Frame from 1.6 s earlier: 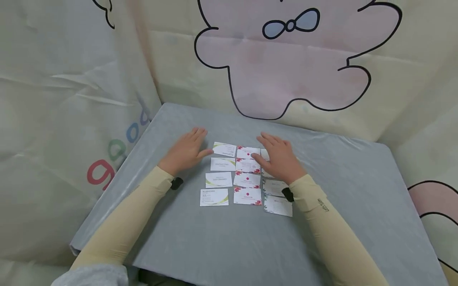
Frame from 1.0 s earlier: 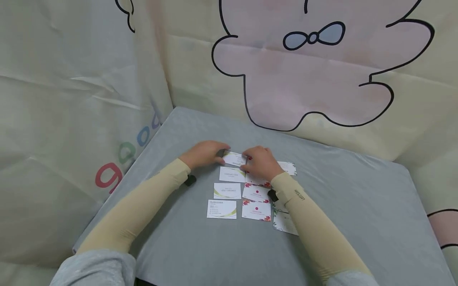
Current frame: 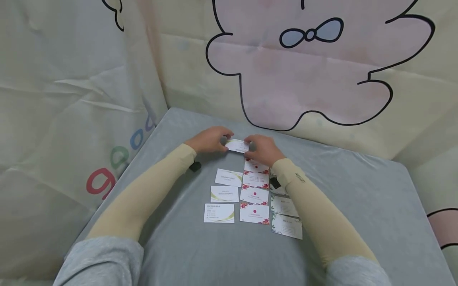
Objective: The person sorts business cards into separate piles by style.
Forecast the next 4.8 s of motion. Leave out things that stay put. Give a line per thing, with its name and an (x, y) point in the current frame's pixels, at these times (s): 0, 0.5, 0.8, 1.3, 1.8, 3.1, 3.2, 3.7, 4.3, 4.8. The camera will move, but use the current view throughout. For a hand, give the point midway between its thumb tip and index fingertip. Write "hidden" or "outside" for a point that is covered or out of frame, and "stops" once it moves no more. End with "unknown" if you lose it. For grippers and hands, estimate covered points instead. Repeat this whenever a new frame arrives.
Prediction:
white business card with yellow swoosh: (229, 178) (229, 178) (229, 178) (229, 178) (230, 177) (236, 146) stops
left hand: (233, 142) (233, 143) (231, 145) (225, 175) (226, 175) (234, 143) (234, 143) (234, 142) (220, 182) (219, 194)
right hand: (247, 149) (247, 149) (248, 150) (242, 180) (241, 180) (247, 147) (247, 147) (247, 147) (240, 187) (237, 196)

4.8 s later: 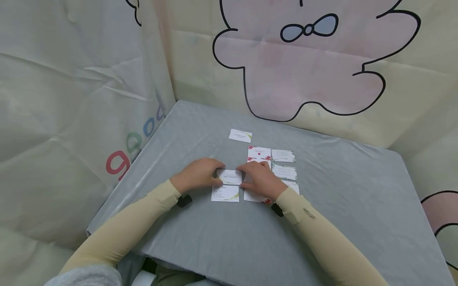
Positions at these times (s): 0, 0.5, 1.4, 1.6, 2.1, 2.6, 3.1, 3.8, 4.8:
white business card with yellow swoosh: (230, 177) (229, 177) (238, 143) (240, 137) stops
left hand: (225, 177) (223, 176) (233, 142) (236, 133) (238, 132) (237, 132) (236, 133) (228, 150) (220, 192)
right hand: (241, 179) (240, 179) (247, 146) (249, 138) (251, 137) (249, 137) (249, 137) (246, 158) (236, 193)

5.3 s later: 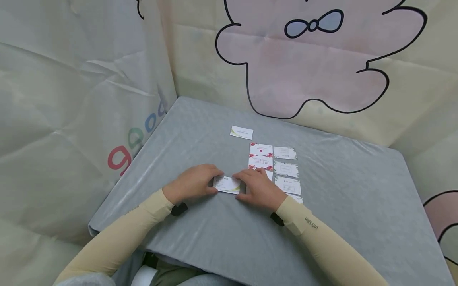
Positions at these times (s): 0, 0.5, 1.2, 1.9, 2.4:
white business card with yellow swoosh: (227, 184) (238, 150) (243, 134) (242, 132) (242, 128)
left hand: (222, 184) (233, 149) (239, 130) (239, 130) (257, 142)
right hand: (238, 187) (247, 151) (252, 133) (250, 133) (270, 147)

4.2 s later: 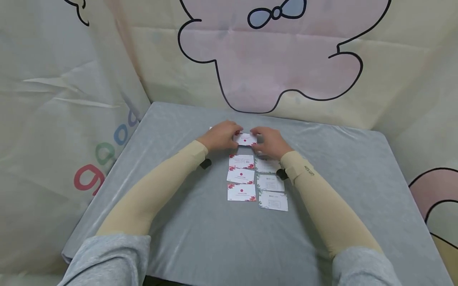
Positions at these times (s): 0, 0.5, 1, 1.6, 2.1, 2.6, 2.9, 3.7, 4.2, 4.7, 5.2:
business card with red flowers: (241, 161) (241, 161) (241, 161) (242, 161) (241, 161) (241, 156) (242, 143) (244, 135) stops
left hand: (243, 138) (243, 133) (242, 135) (237, 159) (237, 162) (237, 155) (239, 141) (241, 132) (239, 134) (237, 177) (234, 179)
right hand: (254, 140) (254, 135) (257, 139) (251, 164) (250, 162) (251, 157) (253, 143) (254, 134) (254, 137) (249, 177) (248, 179)

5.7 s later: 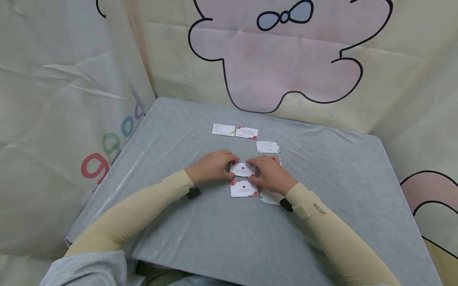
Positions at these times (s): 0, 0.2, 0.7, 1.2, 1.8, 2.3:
business card with red flowers: (243, 169) (241, 163) (247, 136) stops
left hand: (239, 169) (238, 161) (244, 135) (245, 131) stops
right hand: (251, 172) (250, 164) (256, 137) (256, 133) stops

